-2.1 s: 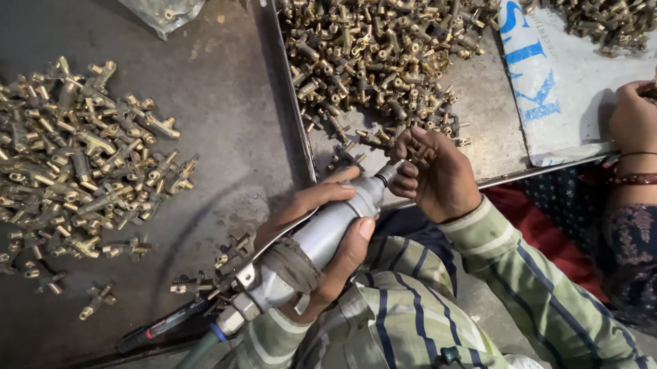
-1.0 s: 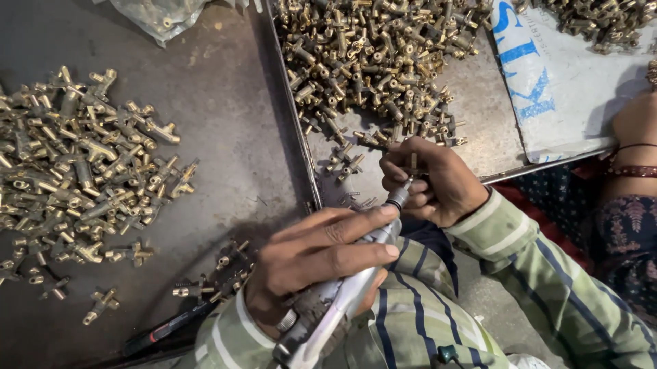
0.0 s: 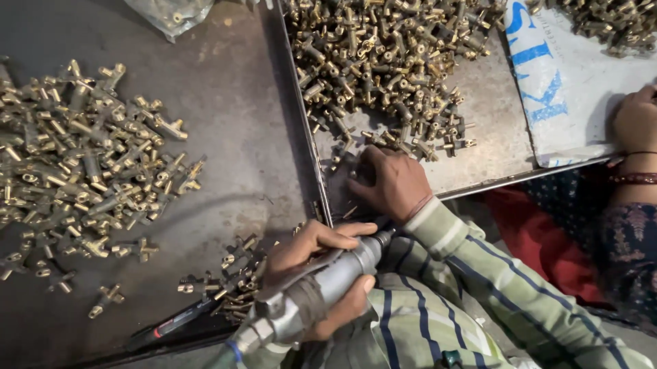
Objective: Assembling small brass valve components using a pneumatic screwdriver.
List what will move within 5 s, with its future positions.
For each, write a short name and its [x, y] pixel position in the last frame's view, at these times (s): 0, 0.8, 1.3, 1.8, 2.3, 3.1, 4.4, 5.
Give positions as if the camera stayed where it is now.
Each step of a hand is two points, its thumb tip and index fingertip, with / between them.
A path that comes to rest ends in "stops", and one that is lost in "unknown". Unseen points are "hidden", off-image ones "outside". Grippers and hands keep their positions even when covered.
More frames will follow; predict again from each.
silver pneumatic screwdriver: [318, 289] [322, 256] [339, 267] [332, 269] [327, 270] [315, 251] [302, 222] [303, 233]
small brass valve: [361, 170] [427, 167] [427, 172] [428, 169] [225, 115] hidden hidden hidden
small brass valve: [379, 140] [379, 140] [379, 140] [379, 140] [379, 140] [419, 156] [435, 173] [311, 125]
left hand: [368, 283]/[348, 245] [379, 240]/[364, 203] [391, 257]/[378, 223] [382, 252]/[373, 227] [378, 263]/[374, 231] [372, 231]/[355, 195] [336, 204]/[335, 179] [343, 220]/[340, 196]
right hand: [351, 183]/[371, 157] [423, 139]/[415, 167] [418, 140]/[419, 175] [415, 146]/[419, 179] [384, 138]/[384, 80] [426, 129]/[410, 154] [438, 140]/[423, 171] [379, 136]/[370, 129]

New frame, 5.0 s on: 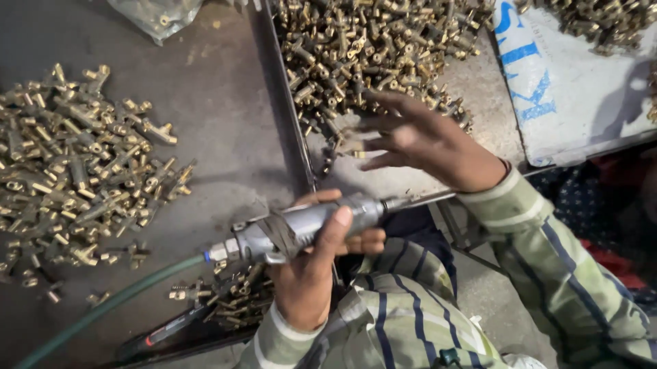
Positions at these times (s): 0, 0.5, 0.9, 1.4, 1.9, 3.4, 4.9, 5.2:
silver pneumatic screwdriver: [300, 230] [297, 251] [299, 241] [321, 253] [318, 255] [320, 254] [321, 283] [288, 250]
small brass valve: [310, 122] [170, 72] [14, 15] stops
small brass valve: [335, 133] [359, 145] [414, 149] [419, 157] [412, 162] [415, 161] hidden hidden
small brass valve: [330, 159] [330, 159] [330, 159] [330, 159] [330, 159] [330, 159] [323, 151] [359, 144]
left hand: [339, 216]/[336, 192] [347, 242]/[339, 213] [354, 220]/[337, 185] [377, 235]/[360, 194] [374, 237]/[360, 199] [373, 237]/[358, 197] [370, 275]/[349, 237] [335, 236]/[328, 207]
right hand: [373, 131]/[365, 125] [369, 147]/[366, 138] [427, 115]/[403, 147] [419, 121]/[412, 161] [401, 135]/[412, 167] [414, 127]/[409, 165] [321, 160]/[325, 138] [376, 138]/[363, 133]

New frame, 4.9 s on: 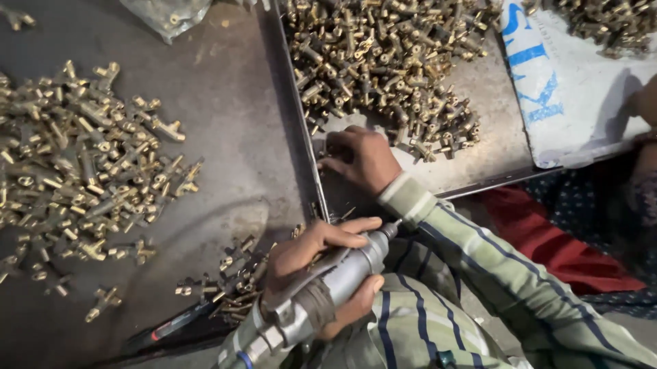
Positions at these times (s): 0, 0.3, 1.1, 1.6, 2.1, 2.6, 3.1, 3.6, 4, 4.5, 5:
silver pneumatic screwdriver: [326, 287] [293, 253] [318, 245] [324, 252] [320, 250] [329, 261] [328, 258] [330, 261] [296, 249] [319, 244] [325, 249]
small brass valve: [328, 154] [365, 147] [412, 155] [423, 159] [432, 158] [424, 160] [415, 167] [126, 136] hidden hidden hidden
small brass valve: hidden hidden hidden hidden hidden hidden hidden hidden [387, 146] [415, 165] [426, 165]
left hand: [375, 279]/[355, 241] [340, 240]/[333, 210] [368, 223]/[357, 190] [381, 233]/[365, 197] [374, 228]/[359, 192] [384, 247]/[372, 212] [381, 242]/[369, 203] [383, 251]/[373, 213] [346, 231]/[334, 195] [375, 226]/[361, 192] [380, 231]/[364, 195]
right hand: [326, 163]/[330, 141] [381, 141]/[368, 136] [413, 130]/[402, 158] [420, 134]/[413, 162] [432, 124]/[423, 160] [413, 136]/[419, 168] [408, 143]/[413, 173] [384, 114]/[392, 99] [402, 144]/[394, 134] [415, 136]/[406, 163] [423, 136]/[415, 168]

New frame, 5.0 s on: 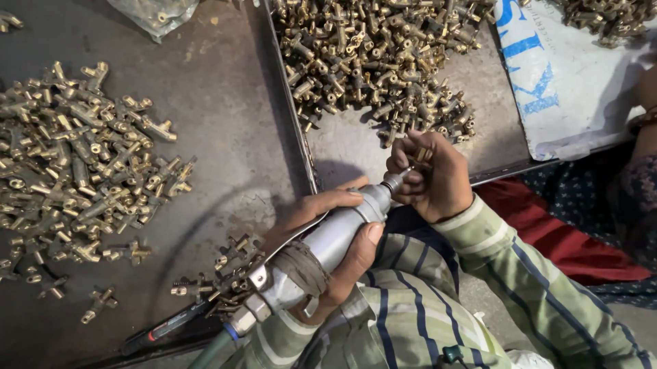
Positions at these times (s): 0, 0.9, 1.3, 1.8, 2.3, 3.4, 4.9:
silver pneumatic screwdriver: [318, 251] [327, 267] [326, 265] [314, 261] [312, 256] [312, 254] [272, 257]
left hand: [374, 230]/[356, 194] [380, 250]/[363, 210] [379, 244]/[360, 205] [372, 238]/[354, 201] [371, 237]/[353, 206] [363, 241]/[355, 214] [327, 232]/[313, 204]
right hand: [417, 131]/[409, 164] [409, 138]/[408, 169] [411, 135]/[410, 166] [409, 134]/[406, 170] [416, 133]/[415, 166] [389, 147]/[388, 138] [398, 148]/[385, 136]

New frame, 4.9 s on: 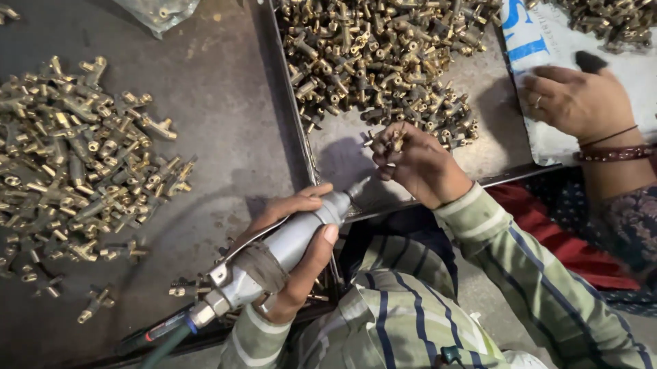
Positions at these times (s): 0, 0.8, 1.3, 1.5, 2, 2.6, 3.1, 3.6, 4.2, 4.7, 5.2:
silver pneumatic screwdriver: [275, 254] [306, 249] [300, 237] [313, 244] [294, 246] [317, 248] [330, 264] [331, 257] [330, 259] [328, 262] [329, 265]
small brass valve: [395, 141] [419, 157] [408, 166] [315, 134] hidden hidden hidden hidden hidden hidden hidden
small brass valve: [371, 140] [371, 140] [371, 140] [371, 140] [381, 159] [418, 159] [419, 162] [409, 173] [420, 163] stops
left hand: [331, 230]/[317, 201] [366, 225]/[348, 187] [349, 213]/[336, 183] [365, 227]/[356, 201] [344, 228]/[335, 201] [372, 227]/[357, 192] [385, 247]/[369, 216] [382, 248]/[372, 208] [383, 243]/[363, 200] [382, 240]/[359, 200] [375, 249]/[369, 211]
right hand: [402, 148]/[389, 135] [422, 123]/[411, 159] [396, 135]/[401, 168] [424, 67]/[379, 82] [387, 152]/[383, 153] [416, 130]/[410, 161] [407, 133]/[412, 167] [394, 147]/[399, 180] [412, 134]/[412, 168] [416, 132]/[412, 167] [412, 126]/[414, 166]

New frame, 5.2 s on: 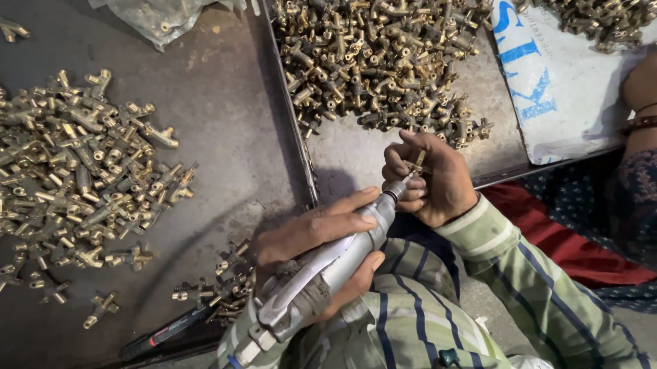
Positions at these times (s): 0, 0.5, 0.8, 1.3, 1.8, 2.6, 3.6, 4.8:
silver pneumatic screwdriver: [326, 272] [322, 268] [326, 266] [316, 271] [318, 271] [319, 277] [327, 279] [315, 256]
small brass valve: [417, 167] [417, 168] [405, 180] [414, 170] [416, 170] [404, 179] [410, 172] [162, 148]
left hand: [373, 255]/[365, 217] [373, 256]/[371, 222] [378, 255]/[372, 217] [375, 246]/[352, 208] [373, 250]/[356, 210] [377, 258]/[360, 221] [379, 262]/[348, 212] [372, 251]/[349, 213]
right hand: [408, 131]/[411, 171] [405, 143]/[412, 176] [389, 154]/[397, 183] [405, 145]/[406, 176] [405, 144]/[409, 175] [395, 155]/[397, 184] [396, 145]/[405, 177] [449, 88]/[417, 78]

